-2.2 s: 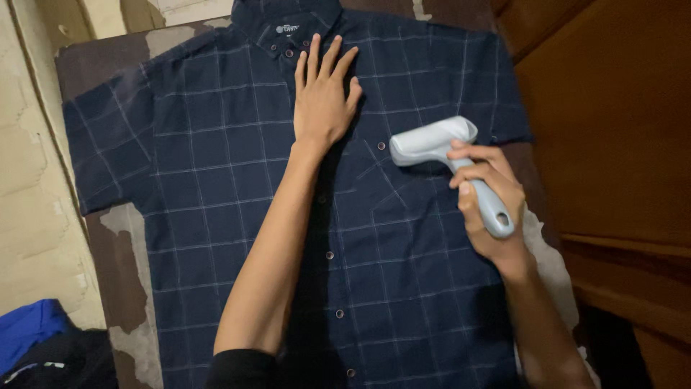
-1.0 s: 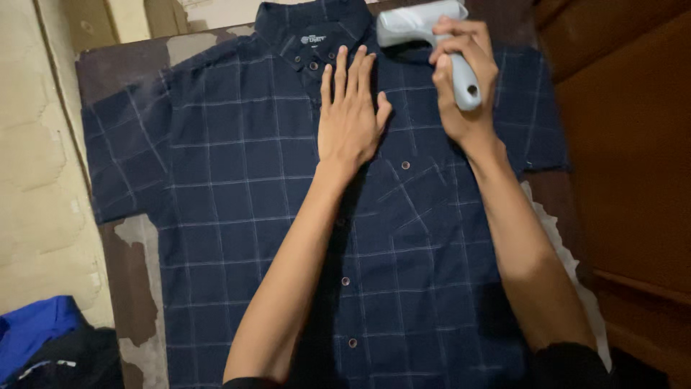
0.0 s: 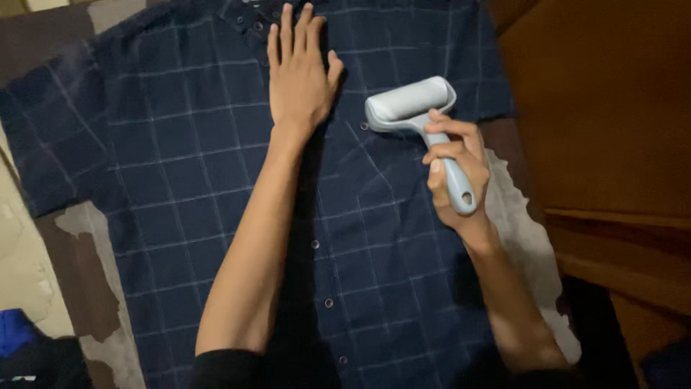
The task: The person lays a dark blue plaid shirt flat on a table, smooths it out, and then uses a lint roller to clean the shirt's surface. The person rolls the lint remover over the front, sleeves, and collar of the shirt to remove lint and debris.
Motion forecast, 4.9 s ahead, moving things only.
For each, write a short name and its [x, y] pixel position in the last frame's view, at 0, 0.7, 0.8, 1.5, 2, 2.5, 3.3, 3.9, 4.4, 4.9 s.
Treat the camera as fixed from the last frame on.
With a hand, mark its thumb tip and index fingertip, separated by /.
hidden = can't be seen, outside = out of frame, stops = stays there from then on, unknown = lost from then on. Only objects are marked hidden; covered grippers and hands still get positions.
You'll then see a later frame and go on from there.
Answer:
light blue-grey lint roller: [419, 117] [432, 151] [426, 126] [442, 227] [421, 182] [427, 172] [393, 87] [407, 109] [418, 179] [413, 160]
left hand: [331, 49]/[315, 14] [330, 50]/[315, 17] [328, 51]/[314, 17] [331, 83]/[341, 73] [347, 138]/[339, 118] [351, 138]/[343, 121] [344, 140]/[339, 125] [339, 144]/[336, 127] [364, 179]/[351, 145] [365, 179]/[352, 144]
right hand: [431, 161]/[426, 159] [439, 197]/[434, 188] [431, 174]/[427, 165] [458, 272]/[450, 269] [429, 222]/[424, 218] [432, 212]/[428, 204] [394, 120]/[400, 103] [403, 135]/[408, 119] [425, 209]/[421, 200] [418, 192]/[414, 182]

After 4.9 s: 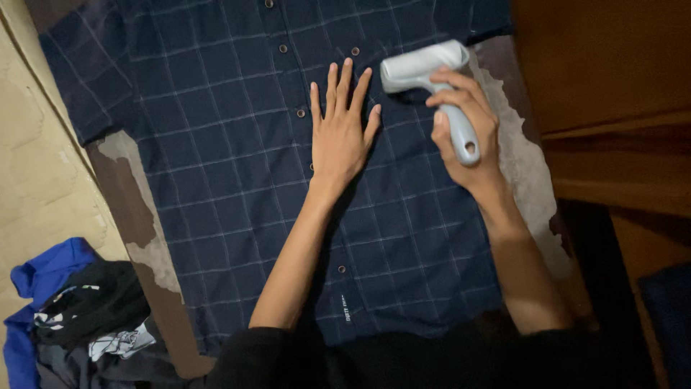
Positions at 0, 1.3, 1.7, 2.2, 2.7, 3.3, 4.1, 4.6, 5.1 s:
light blue-grey lint roller: [432, 80] [451, 79] [473, 138] [468, 135] [454, 63] [467, 114] [468, 127] [461, 58] [476, 108]
left hand: [380, 108]/[366, 69] [381, 103]/[372, 67] [381, 102]/[373, 65] [383, 103]/[375, 66] [384, 100]/[376, 63] [382, 98]/[374, 61] [405, 122]/[406, 83] [409, 124]/[401, 80] [403, 116]/[399, 79]
right hand: [435, 115]/[431, 106] [460, 108]/[455, 106] [487, 162]/[478, 159] [473, 155]/[469, 150] [456, 93]/[453, 87] [474, 148]/[469, 143] [470, 149]/[467, 143] [460, 93]/[457, 83] [479, 127]/[476, 121]

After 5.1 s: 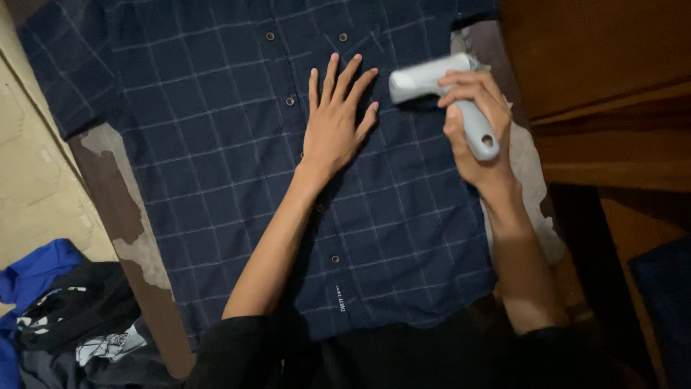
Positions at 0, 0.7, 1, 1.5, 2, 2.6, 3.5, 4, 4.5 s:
light blue-grey lint roller: [441, 89] [447, 122] [445, 129] [434, 63] [430, 82] [426, 48] [457, 101] [441, 99] [448, 150]
right hand: [444, 108]/[443, 103] [453, 139]/[451, 130] [451, 144]/[450, 131] [456, 56]/[446, 56] [432, 101]/[437, 97] [435, 51]/[438, 55] [469, 80]/[466, 83] [443, 68]/[443, 75] [454, 141]/[452, 140]

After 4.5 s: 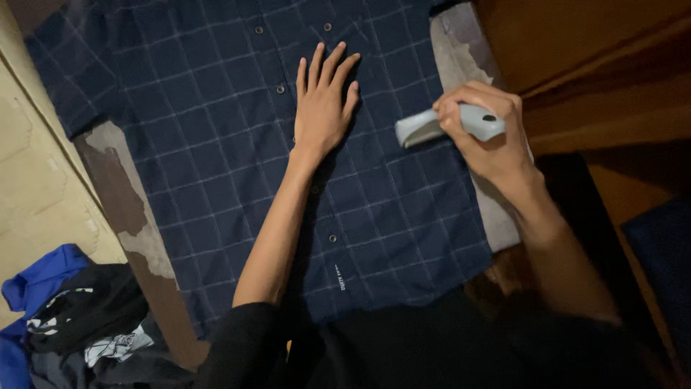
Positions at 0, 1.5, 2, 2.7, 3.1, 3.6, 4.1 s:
light blue-grey lint roller: [435, 123] [416, 42] [434, 102] [417, 52] [432, 82] [429, 90] [429, 84]
left hand: [356, 85]/[353, 55] [358, 87]/[355, 54] [360, 86]/[358, 55] [360, 86]/[358, 53] [364, 85]/[360, 51] [372, 93]/[368, 47] [404, 38]/[414, 1]
right hand: [439, 112]/[439, 114] [420, 62]/[418, 63] [429, 165]/[462, 106] [425, 87]/[432, 49] [439, 121]/[443, 83] [436, 128]/[440, 92] [431, 123]/[437, 86]

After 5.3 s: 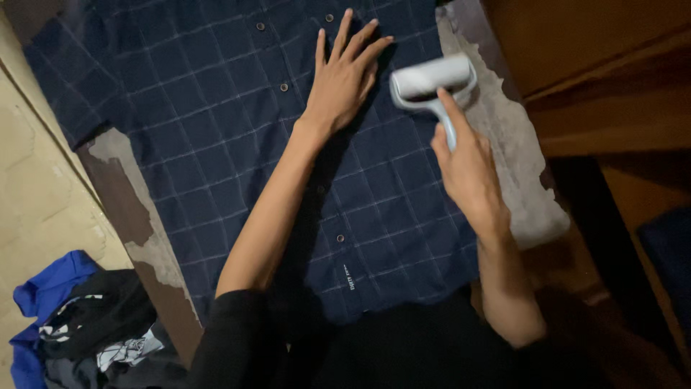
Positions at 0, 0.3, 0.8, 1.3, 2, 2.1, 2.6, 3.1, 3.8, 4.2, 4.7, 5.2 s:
light blue-grey lint roller: [435, 89] [437, 104] [463, 196] [483, 212] [516, 280] [524, 258] [442, 107] [407, 20] [418, 36] [438, 83] [426, 50] [424, 48]
left hand: [375, 66]/[388, 35] [374, 84]/[380, 49] [381, 86]/[391, 59] [454, 169]/[472, 151] [442, 158]/[463, 140] [426, 145]/[448, 126] [369, 92]/[360, 54] stops
right hand: [440, 131]/[445, 93] [441, 147]/[447, 107] [467, 239]/[471, 196] [488, 253]/[493, 213] [534, 327]/[534, 288] [538, 304]/[539, 268] [452, 135]/[449, 101] [417, 44]/[412, 12] [426, 67]/[421, 34] [445, 112]/[440, 83] [428, 84]/[425, 50] [427, 85]/[424, 53]

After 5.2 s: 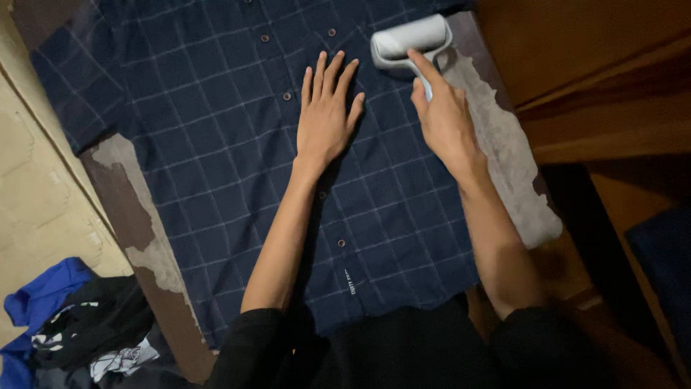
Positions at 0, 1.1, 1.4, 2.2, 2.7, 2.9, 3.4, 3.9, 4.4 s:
light blue-grey lint roller: [413, 50] [448, 152] [439, 126] [427, 96] [429, 100] [439, 132] [460, 196] [484, 268] [520, 245]
left hand: [363, 95]/[352, 59] [360, 93]/[350, 58] [359, 94]/[350, 59] [358, 97]/[349, 61] [358, 98]/[352, 63] [378, 119]/[390, 88] [428, 184]/[435, 170] [431, 195]/[436, 172] [353, 127]/[352, 102]
right hand: [417, 85]/[414, 54] [454, 187]/[450, 152] [441, 166]/[440, 132] [433, 136]/[430, 101] [432, 144]/[430, 107] [442, 173]/[439, 137] [464, 240]/[459, 205] [497, 312]/[492, 275] [541, 298]/[550, 260]

